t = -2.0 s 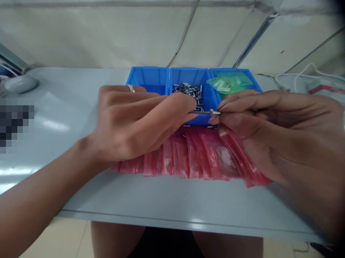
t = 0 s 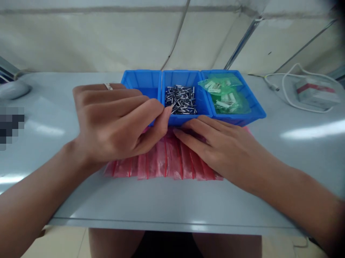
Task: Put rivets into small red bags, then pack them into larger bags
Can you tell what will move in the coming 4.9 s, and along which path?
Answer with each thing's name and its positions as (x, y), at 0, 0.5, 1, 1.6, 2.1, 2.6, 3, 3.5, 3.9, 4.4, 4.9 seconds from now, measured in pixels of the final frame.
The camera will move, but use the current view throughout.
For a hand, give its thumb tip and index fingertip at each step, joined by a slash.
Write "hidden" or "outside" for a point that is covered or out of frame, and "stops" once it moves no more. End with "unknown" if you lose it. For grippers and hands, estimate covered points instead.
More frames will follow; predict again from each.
silver rivet: hidden (197, 124) (196, 115) hidden hidden hidden hidden hidden hidden hidden hidden
silver rivet: hidden hidden hidden hidden hidden (211, 119) (199, 118) (191, 134) (194, 116) hidden hidden
left hand: (163, 112)/(143, 128) (178, 133)/(169, 127) unknown
right hand: (197, 136)/(178, 135) (204, 123)/(198, 125) (210, 119)/(216, 109) (227, 101)/(218, 74) (218, 135)/(202, 134) (217, 118)/(214, 114) (212, 121)/(220, 109) (202, 130)/(208, 123) (208, 116)/(214, 104) (194, 134)/(179, 135) unknown

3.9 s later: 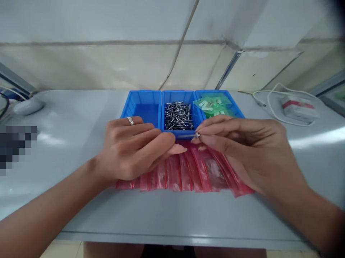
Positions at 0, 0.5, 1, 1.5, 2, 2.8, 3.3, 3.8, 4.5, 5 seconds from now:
silver rivet: hidden hidden hidden (174, 136) (185, 133) hidden hidden hidden hidden hidden
left hand: (174, 141)/(162, 148) (162, 123)/(158, 129) (161, 125)/(154, 131) (164, 126)/(157, 129) (164, 135)/(166, 132) unknown
right hand: (201, 135)/(203, 128) (190, 148)/(177, 149) unknown

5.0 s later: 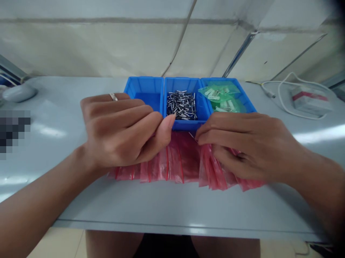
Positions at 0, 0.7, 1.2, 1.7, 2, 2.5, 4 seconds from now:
left hand: (163, 117)/(141, 140) (192, 157)/(192, 154) (181, 154)/(184, 158) (189, 158)/(189, 159) (189, 160)/(187, 165) (187, 157)/(186, 162) (170, 125)/(172, 123)
right hand: (214, 136)/(199, 148) (213, 134)/(209, 150) (211, 137)/(199, 147) (234, 151)/(218, 157) (228, 146)/(213, 150) (229, 146)/(215, 153) (210, 123)/(204, 128)

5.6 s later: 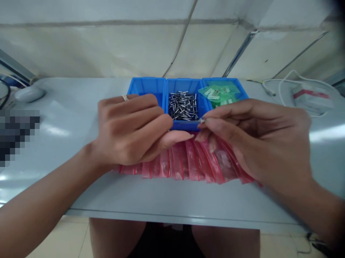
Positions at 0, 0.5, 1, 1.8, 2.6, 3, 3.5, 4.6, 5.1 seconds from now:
left hand: (175, 129)/(160, 135) (168, 117)/(151, 135) (167, 113)/(147, 135) (175, 122)/(158, 133) (178, 131)/(169, 121) (163, 111)/(163, 112) (165, 113)/(164, 114) (165, 112)/(163, 116) (169, 115)/(164, 123)
right hand: (205, 121)/(207, 110) (186, 146)/(172, 144) (183, 146)/(170, 144) (188, 136)/(175, 143) (206, 123)/(209, 116) (192, 140)/(177, 135) (176, 154)/(166, 145) (198, 144)/(178, 145) (191, 142)/(176, 141)

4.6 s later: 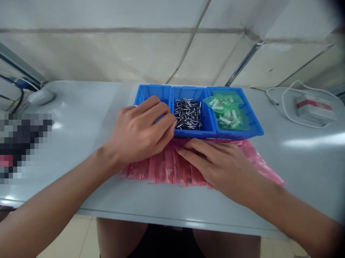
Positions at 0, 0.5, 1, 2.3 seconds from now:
left hand: (171, 122)/(169, 126) (176, 127)/(170, 133) (190, 144)/(184, 138) (169, 120)/(157, 133)
right hand: (201, 152)/(182, 152) (195, 150)/(180, 148) (211, 140)/(203, 142) (223, 121)/(218, 108)

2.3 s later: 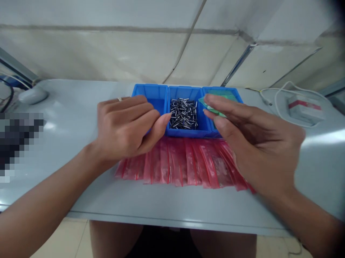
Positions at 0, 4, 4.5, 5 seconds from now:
red zip bag with parts: hidden hidden (199, 116) (172, 127)

